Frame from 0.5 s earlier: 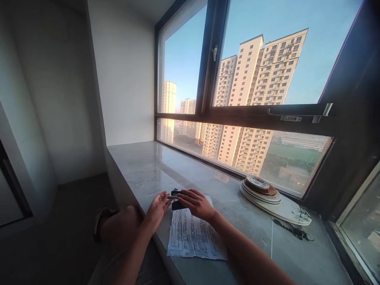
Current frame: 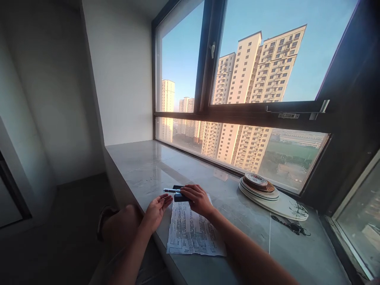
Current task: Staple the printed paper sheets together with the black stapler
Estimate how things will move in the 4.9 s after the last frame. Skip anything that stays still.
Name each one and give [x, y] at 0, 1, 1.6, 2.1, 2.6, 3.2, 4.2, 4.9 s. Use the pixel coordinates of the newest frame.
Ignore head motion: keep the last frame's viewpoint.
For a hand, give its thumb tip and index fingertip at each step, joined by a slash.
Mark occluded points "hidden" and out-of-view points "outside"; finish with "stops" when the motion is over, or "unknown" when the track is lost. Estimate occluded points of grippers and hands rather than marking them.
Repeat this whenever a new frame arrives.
black stapler: [180, 194] [192, 209] stops
left hand: [165, 198]/[167, 195] [180, 194]/[177, 191] [176, 191]/[174, 188] [166, 198]/[172, 193] [173, 194]/[177, 190] [171, 190]/[174, 189] [177, 204]/[181, 202] [181, 214]/[183, 212]
right hand: [187, 197]/[180, 192] [177, 205]/[176, 200] [185, 182]/[184, 181] [209, 189]/[206, 190] [209, 188]/[208, 190] [189, 188]/[188, 189] [193, 185]/[193, 193] [193, 186]/[193, 193]

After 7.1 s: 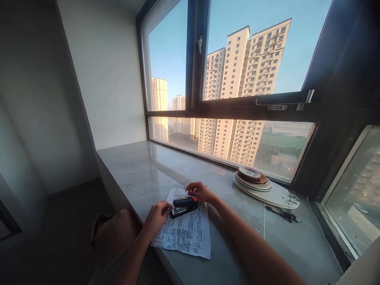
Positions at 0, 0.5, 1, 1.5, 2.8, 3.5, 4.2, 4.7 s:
black stapler: [185, 206] [172, 212] [172, 212] [172, 212] [216, 193] stops
printed paper sheets: [185, 225] [185, 225] [185, 225] [185, 225] [174, 224] [182, 227] [178, 234] [183, 235]
small block of staples: hidden [205, 187] [178, 184] stops
left hand: [171, 208]/[175, 208] [166, 205]/[171, 207] [162, 205]/[170, 207] [168, 208]/[176, 203] [174, 214]/[178, 208] [174, 215]/[179, 210] [178, 217]/[178, 211] [187, 219]/[197, 218]
right hand: [190, 192]/[188, 193] [206, 189]/[205, 190] [186, 189]/[178, 186] [193, 190]/[188, 187] [218, 196]/[214, 189] unknown

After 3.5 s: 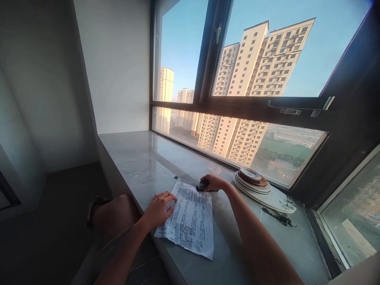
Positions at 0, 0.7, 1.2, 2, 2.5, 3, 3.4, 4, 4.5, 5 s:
black stapler: [216, 190] [216, 191] [214, 191] [198, 188] [189, 197] [190, 196] [214, 189] stops
printed paper sheets: [189, 218] [186, 224] [190, 226] [188, 208] [184, 211] [182, 213] [180, 209] [180, 212] [176, 210] [174, 208]
left hand: [173, 206]/[178, 202] [176, 208]/[176, 202] [185, 211]/[195, 211] [186, 205]/[184, 204] [178, 210]/[179, 202] [178, 209]/[179, 206] [176, 207]/[178, 209] [174, 211]/[174, 205] [170, 207]/[171, 209] [168, 205]/[170, 206]

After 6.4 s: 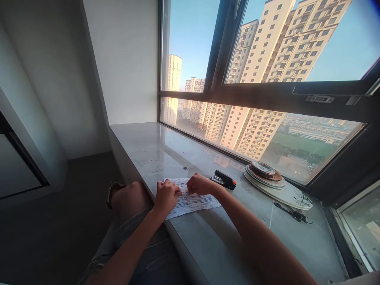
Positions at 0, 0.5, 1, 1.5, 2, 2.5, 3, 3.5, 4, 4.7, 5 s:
black stapler: [224, 180] [224, 180] [224, 180] [223, 181] [200, 176] [184, 192] [185, 194] [186, 193] [197, 175] [212, 168] [211, 171]
right hand: [191, 194]/[190, 194] [195, 196]/[193, 195] [202, 195]/[200, 194] [220, 183]/[219, 176] [198, 177]/[195, 170] [187, 210]/[181, 189] [189, 209]/[180, 191] [188, 209]/[184, 193] [198, 188]/[192, 177] [206, 171]/[205, 168] [206, 172]/[208, 172]

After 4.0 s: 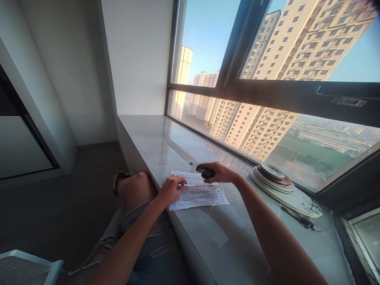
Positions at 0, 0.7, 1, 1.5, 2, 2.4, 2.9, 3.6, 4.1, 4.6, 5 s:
black stapler: [206, 171] [220, 166] [218, 169] [222, 171] stops
left hand: [184, 187]/[187, 186] [188, 184]/[190, 188] [190, 186]/[192, 187] [179, 184]/[181, 184] [181, 181]/[185, 180] [208, 186]/[209, 184] [210, 187]/[211, 187] [213, 188]/[215, 187] [217, 190]/[217, 189] [217, 192]/[219, 188] [221, 191]/[224, 192]
right hand: [205, 184]/[199, 173] [213, 168]/[212, 165] [213, 169]/[214, 169] [218, 174]/[219, 168] [228, 165]/[223, 166] stops

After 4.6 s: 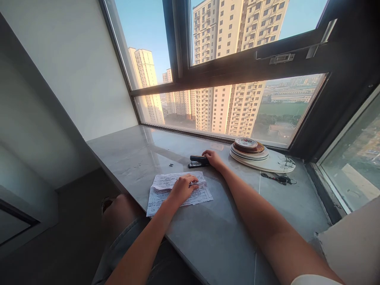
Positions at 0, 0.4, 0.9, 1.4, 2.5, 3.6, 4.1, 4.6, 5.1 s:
left hand: [198, 186]/[199, 181] [202, 184]/[205, 183] [203, 186]/[205, 182] [205, 185]/[205, 184] [184, 188]/[188, 184] [189, 185]/[190, 187] [187, 183]/[190, 183] stops

